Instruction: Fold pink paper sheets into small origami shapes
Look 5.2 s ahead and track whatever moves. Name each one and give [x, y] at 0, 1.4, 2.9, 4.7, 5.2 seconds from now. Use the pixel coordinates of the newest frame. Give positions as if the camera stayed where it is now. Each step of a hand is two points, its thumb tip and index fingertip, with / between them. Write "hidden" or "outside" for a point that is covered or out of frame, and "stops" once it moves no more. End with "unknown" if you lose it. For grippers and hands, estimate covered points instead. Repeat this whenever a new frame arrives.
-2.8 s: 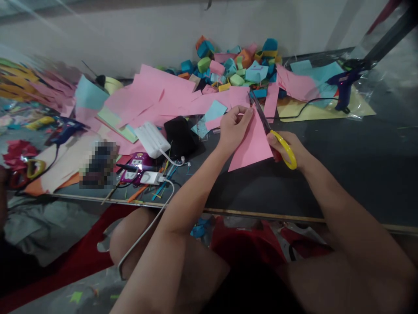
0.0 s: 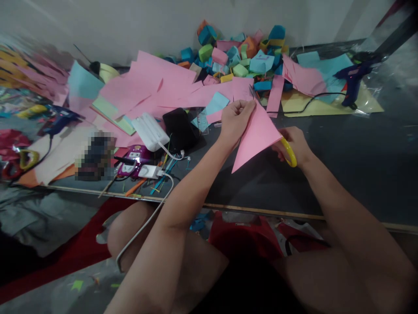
yellow and red handled scissors: [281, 140] [280, 120] [274, 129] [272, 129] [276, 121]
pink paper folded into a triangle: [257, 136] [257, 126] [251, 122] stops
left hand: [259, 96]/[250, 112] [258, 99]/[247, 116] [251, 88]/[238, 111] [250, 90]/[242, 107] [249, 90]/[242, 107]
right hand: [265, 142]/[271, 143] [260, 131]/[270, 133] [265, 129]/[271, 146] [258, 131]/[272, 150] [261, 126]/[273, 142]

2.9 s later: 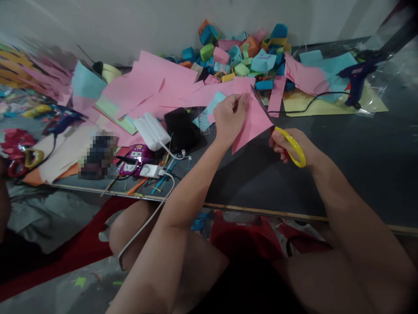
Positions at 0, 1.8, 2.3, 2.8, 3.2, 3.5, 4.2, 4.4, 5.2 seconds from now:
yellow and red handled scissors: [276, 129] [274, 129] [278, 120] [301, 106] [302, 106] [306, 118] [316, 121] stops
pink paper folded into a triangle: [252, 122] [251, 121] [252, 122] [253, 122] [252, 123] [251, 124] [267, 135] [281, 120] [260, 118]
left hand: [252, 87]/[239, 111] [252, 89]/[243, 107] [251, 89]/[243, 107] [249, 92]/[243, 107] [250, 92]/[245, 107] [258, 95]/[252, 111] [265, 134]/[268, 126] [270, 147]/[271, 136] [249, 110]/[249, 115]
right hand: [266, 129]/[272, 146] [259, 131]/[274, 150] [263, 126]/[274, 142] [274, 122]/[282, 129] [292, 123]/[294, 124] [314, 129]/[321, 118] [281, 118]/[278, 122] [298, 101]/[291, 106] [270, 116]/[272, 121]

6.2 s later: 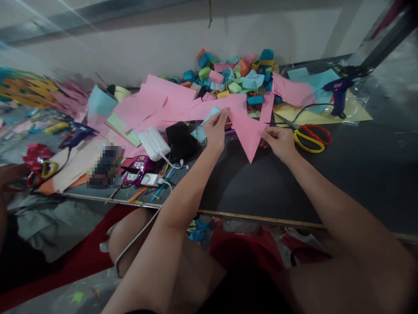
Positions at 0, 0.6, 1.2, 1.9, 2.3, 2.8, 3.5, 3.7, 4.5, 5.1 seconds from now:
pink paper folded into a triangle: [250, 133] [255, 124] [263, 122] [264, 127] [250, 119] [254, 121] [254, 122] [254, 122] [258, 121] [258, 120]
left hand: [226, 108]/[228, 109] [250, 120]/[244, 128] [248, 120]/[236, 117] [266, 135]/[262, 121] [251, 117]/[249, 121] [257, 125]/[251, 127] [258, 125]/[253, 127] [258, 125]/[253, 128] [260, 131]/[255, 135] [258, 130]/[253, 135]
right hand: [256, 132]/[260, 136] [266, 126]/[264, 126] [270, 124]/[268, 123] [266, 126]/[262, 120] [265, 125]/[265, 126] [271, 121]/[269, 117] [271, 120]/[270, 114] [272, 120]/[271, 114] [277, 118]/[279, 110] [279, 117]/[278, 111]

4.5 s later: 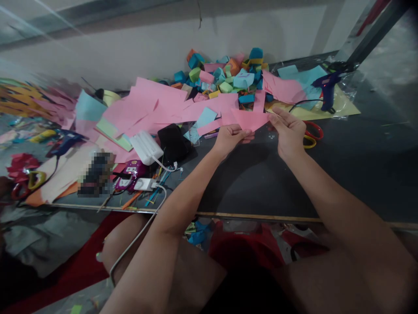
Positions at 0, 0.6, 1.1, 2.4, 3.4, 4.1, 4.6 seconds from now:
pink paper folded into a triangle: [250, 120] [250, 119] [249, 119] [248, 117] [255, 114] [259, 117] [259, 118]
left hand: [253, 129]/[248, 134] [250, 129]/[246, 134] [251, 127]/[246, 132] [253, 123]/[248, 131] [236, 111]/[238, 116] [237, 120]/[236, 115] [237, 122]/[235, 122]
right hand: [269, 115]/[270, 108] [270, 114]/[269, 108] [270, 114]/[270, 104] [245, 134]/[246, 135] [251, 129]/[255, 132] [258, 121]/[256, 130] [256, 121]/[254, 129]

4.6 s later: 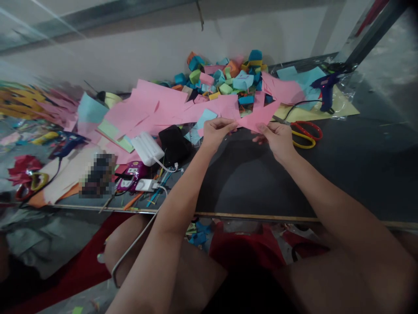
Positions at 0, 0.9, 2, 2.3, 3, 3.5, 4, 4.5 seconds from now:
pink paper folded into a triangle: [259, 119] [255, 131] [253, 139] [257, 136] [263, 133] [257, 128] stops
left hand: [236, 123]/[235, 123] [251, 134]/[245, 142] [256, 136]/[248, 146] [256, 139]/[248, 148] [254, 142]/[253, 148] [250, 139]/[249, 146] [251, 141]/[250, 147] [250, 138]/[247, 145]
right hand: [256, 122]/[254, 130] [254, 125]/[259, 137] [255, 125]/[257, 124] [261, 122]/[263, 120] [270, 114]/[270, 114] [252, 131]/[256, 131] [247, 140]/[250, 142] [248, 137]/[249, 141]

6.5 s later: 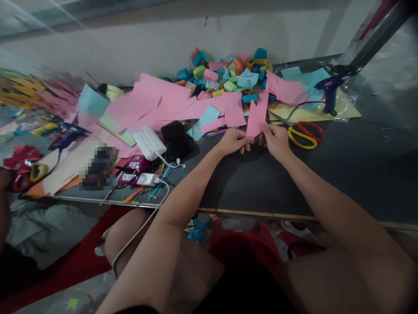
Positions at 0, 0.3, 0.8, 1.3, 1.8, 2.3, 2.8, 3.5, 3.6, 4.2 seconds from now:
pink paper folded into a triangle: [254, 121] [251, 117] [254, 128] [247, 129] [255, 130] [254, 134] [253, 133] stops
left hand: [258, 139]/[252, 145] [252, 131]/[252, 139] [248, 139]/[250, 142] [241, 137]/[239, 139] [252, 140]/[250, 145] [250, 147]/[248, 151] [252, 148]/[246, 152] [248, 145]/[244, 149] [248, 145]/[243, 148] [245, 141]/[239, 145]
right hand: [259, 122]/[261, 138] [261, 126]/[266, 120] [253, 138]/[254, 141] [266, 132]/[263, 138] [255, 138]/[256, 139] [253, 143]/[251, 145] [252, 144]/[250, 147] [254, 142]/[251, 145] [255, 141]/[253, 145] [264, 135]/[266, 138]

